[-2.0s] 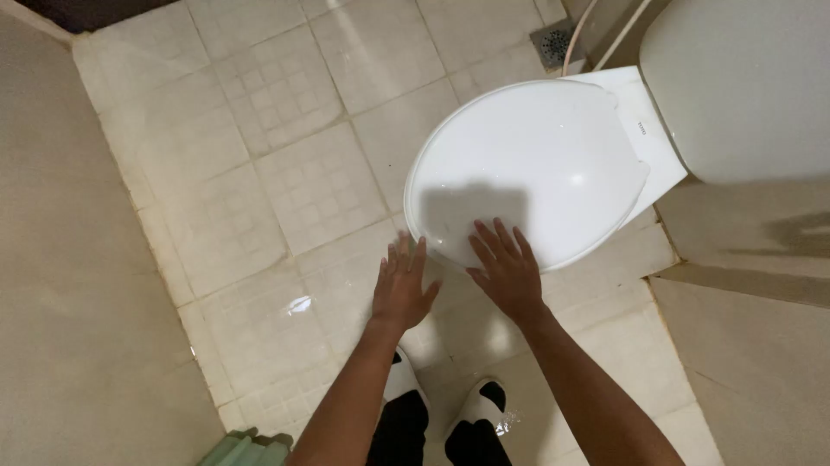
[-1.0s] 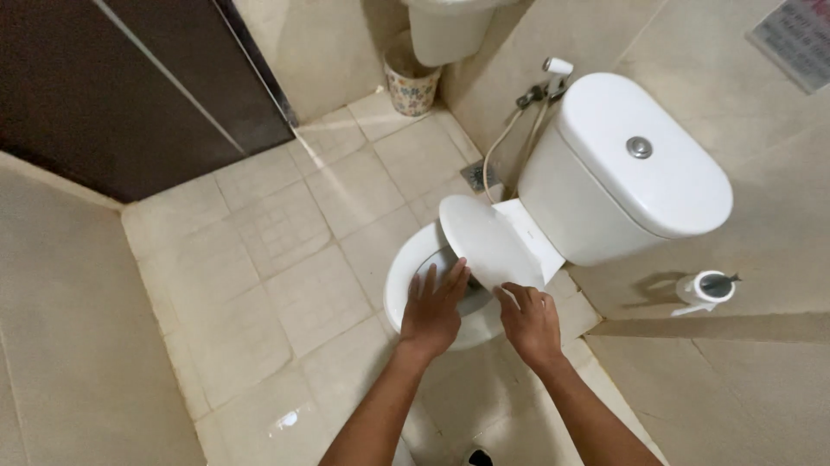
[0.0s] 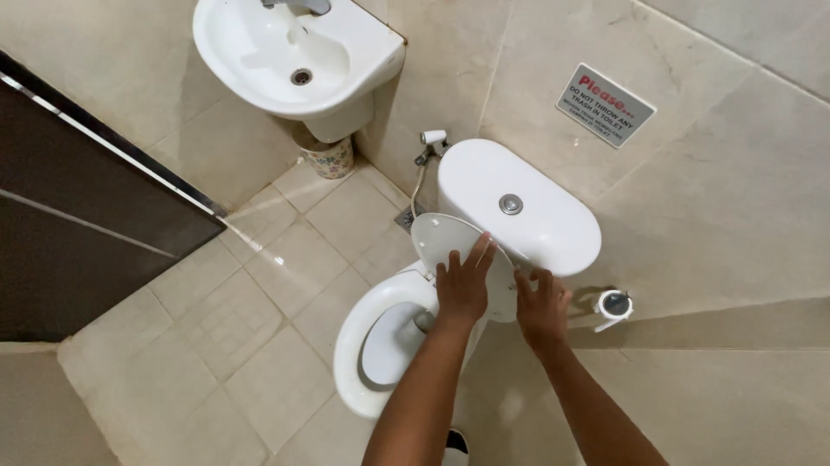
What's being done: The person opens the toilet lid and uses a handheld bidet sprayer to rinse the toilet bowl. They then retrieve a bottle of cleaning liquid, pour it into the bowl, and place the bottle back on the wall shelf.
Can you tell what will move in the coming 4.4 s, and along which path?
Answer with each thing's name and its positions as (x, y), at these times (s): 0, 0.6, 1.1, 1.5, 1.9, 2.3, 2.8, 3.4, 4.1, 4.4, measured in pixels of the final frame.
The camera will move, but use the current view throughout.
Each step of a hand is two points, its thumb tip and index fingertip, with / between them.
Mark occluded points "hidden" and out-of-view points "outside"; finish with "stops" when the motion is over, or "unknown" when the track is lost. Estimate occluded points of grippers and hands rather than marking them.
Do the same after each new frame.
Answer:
white toilet seat ring: (396, 342) (396, 342) (396, 342) (396, 342) (396, 342) (396, 342) (385, 351) (385, 373) (440, 282) (450, 276)
left hand: (474, 279)/(491, 244) (469, 298)/(488, 246) (392, 362)/(387, 317) (347, 427)/(339, 390) (347, 443)/(336, 410) (344, 447)/(335, 407) (340, 449)/(330, 408) (340, 458)/(343, 407) (426, 314)/(440, 273) (458, 284)/(470, 248)
right hand: (521, 293)/(516, 270) (519, 296)/(515, 273) (500, 346)/(509, 329) (424, 406)/(426, 386) (387, 427)/(391, 403) (371, 425)/(368, 406) (368, 428)/(358, 419) (387, 434)/(378, 426) (479, 323)/(474, 306) (504, 296)/(500, 280)

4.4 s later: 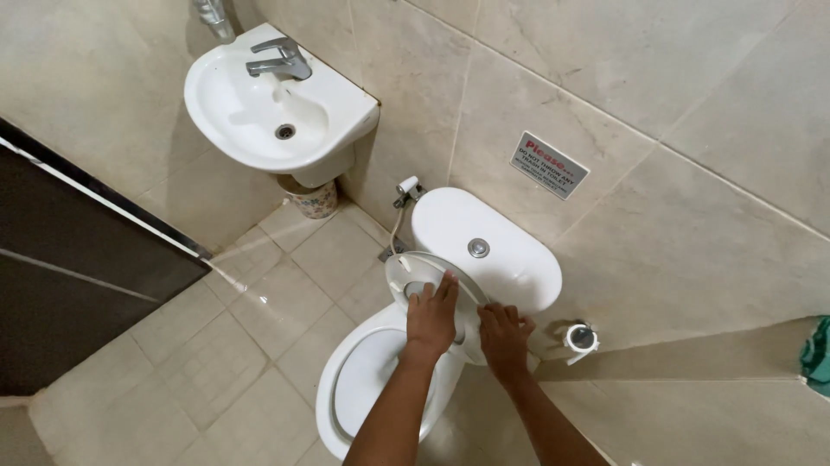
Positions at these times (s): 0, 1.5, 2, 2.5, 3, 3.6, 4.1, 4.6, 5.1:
white toilet seat ring: (434, 306) (445, 317) (449, 326) stops
left hand: (441, 314)/(451, 280) (415, 358)/(412, 308) (367, 434)/(358, 381) outside/(338, 413) (346, 460)/(335, 405) (359, 464)/(343, 408) (365, 426)/(346, 374) (354, 365)/(338, 318) (355, 310)/(337, 274)
right hand: (484, 323)/(480, 308) (496, 377)/(505, 329) (508, 449)/(519, 391) outside/(533, 435) outside/(555, 422) (554, 448)/(563, 391) (537, 403)/(547, 350) (502, 335)/(506, 292) (465, 267)/(459, 231)

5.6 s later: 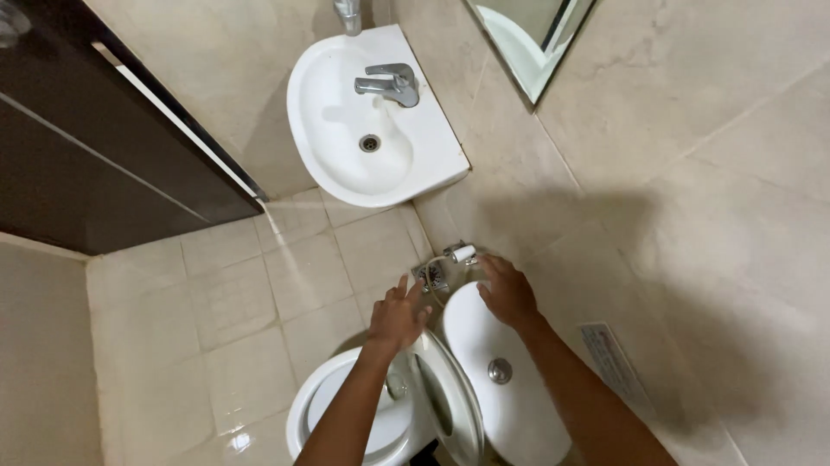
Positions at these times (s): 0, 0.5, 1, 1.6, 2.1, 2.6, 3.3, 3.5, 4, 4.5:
white handheld bidet sprayer: (463, 254) (451, 255) (450, 259) (411, 263) (307, 342) (293, 414) outside outside outside outside
left hand: (426, 311)/(418, 280) (448, 285)/(440, 265) (454, 285)/(443, 259) (410, 270)/(404, 262) (315, 333)/(314, 329) (301, 407)/(307, 403) outside outside outside outside
right hand: (480, 286)/(481, 257) (453, 246)/(450, 242) (457, 254)/(455, 251) (411, 271)/(410, 250) (303, 346)/(305, 321) (292, 461)/(308, 392) outside/(322, 454) outside/(341, 452) outside outside

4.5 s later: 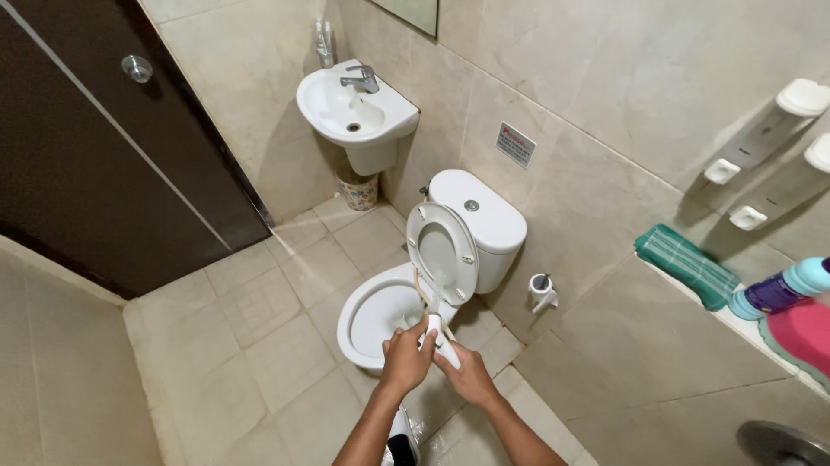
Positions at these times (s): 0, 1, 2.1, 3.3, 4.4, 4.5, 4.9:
white handheld bidet sprayer: (441, 340) (414, 350) (408, 349) (429, 353) (465, 337) stops
left hand: (435, 334)/(428, 316) (409, 348)/(399, 329) (402, 345)/(397, 326) (423, 352)/(414, 328) (465, 336)/(452, 313) (466, 336)/(453, 313) (470, 337)/(459, 317)
right hand: (434, 355)/(437, 352) (411, 361)/(413, 368) (399, 361)/(405, 365) (422, 368)/(429, 367) (462, 348)/(459, 353) (462, 347)/(459, 354) (468, 351)/(464, 364)

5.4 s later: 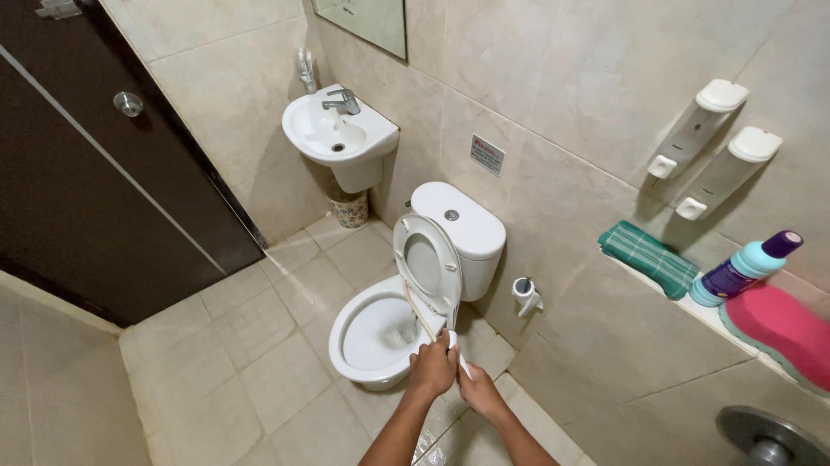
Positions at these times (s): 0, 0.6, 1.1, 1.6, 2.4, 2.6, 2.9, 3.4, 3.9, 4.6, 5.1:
white handheld bidet sprayer: (458, 353) (439, 359) (426, 354) (425, 349) (429, 350) (429, 351) (423, 352) (419, 353) (418, 355) (403, 346) (397, 351)
left hand: (457, 348)/(446, 331) (436, 356)/(424, 341) (423, 353)/(410, 338) (421, 349)/(409, 332) (424, 351)/(412, 330) (424, 352)/(413, 330) (420, 353)/(409, 332) (414, 352)/(407, 333) (416, 354)/(408, 334) (396, 345)/(389, 327) (392, 348)/(383, 331)
right hand: (457, 363)/(456, 379) (438, 369)/(442, 386) (426, 365)/(427, 379) (424, 361)/(424, 366) (427, 361)/(426, 366) (427, 362)/(428, 374) (422, 364)/(423, 378) (419, 363)/(423, 387) (418, 363)/(422, 387) (403, 356)/(411, 375) (392, 363)/(400, 370)

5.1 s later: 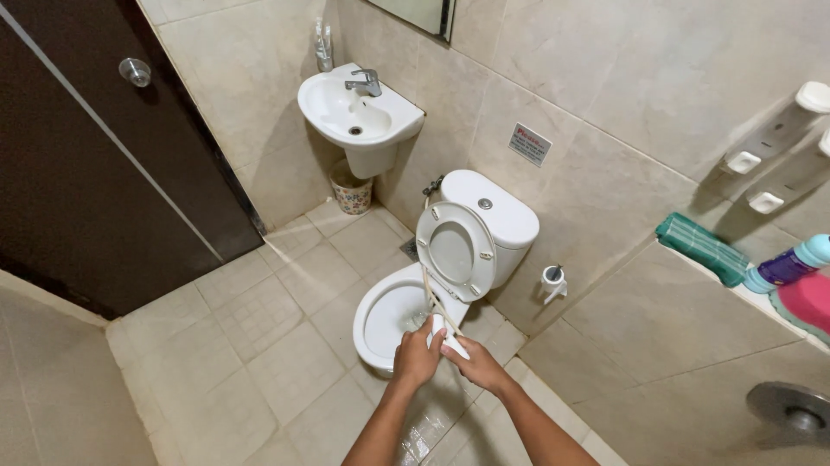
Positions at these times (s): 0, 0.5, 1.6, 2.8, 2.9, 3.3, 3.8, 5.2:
left hand: (444, 332)/(430, 316) (450, 332)/(439, 314) (453, 340)/(440, 325) (456, 324)/(445, 301) (453, 324)/(442, 302) (446, 329)/(431, 311) (452, 336)/(438, 320) (453, 332)/(441, 316)

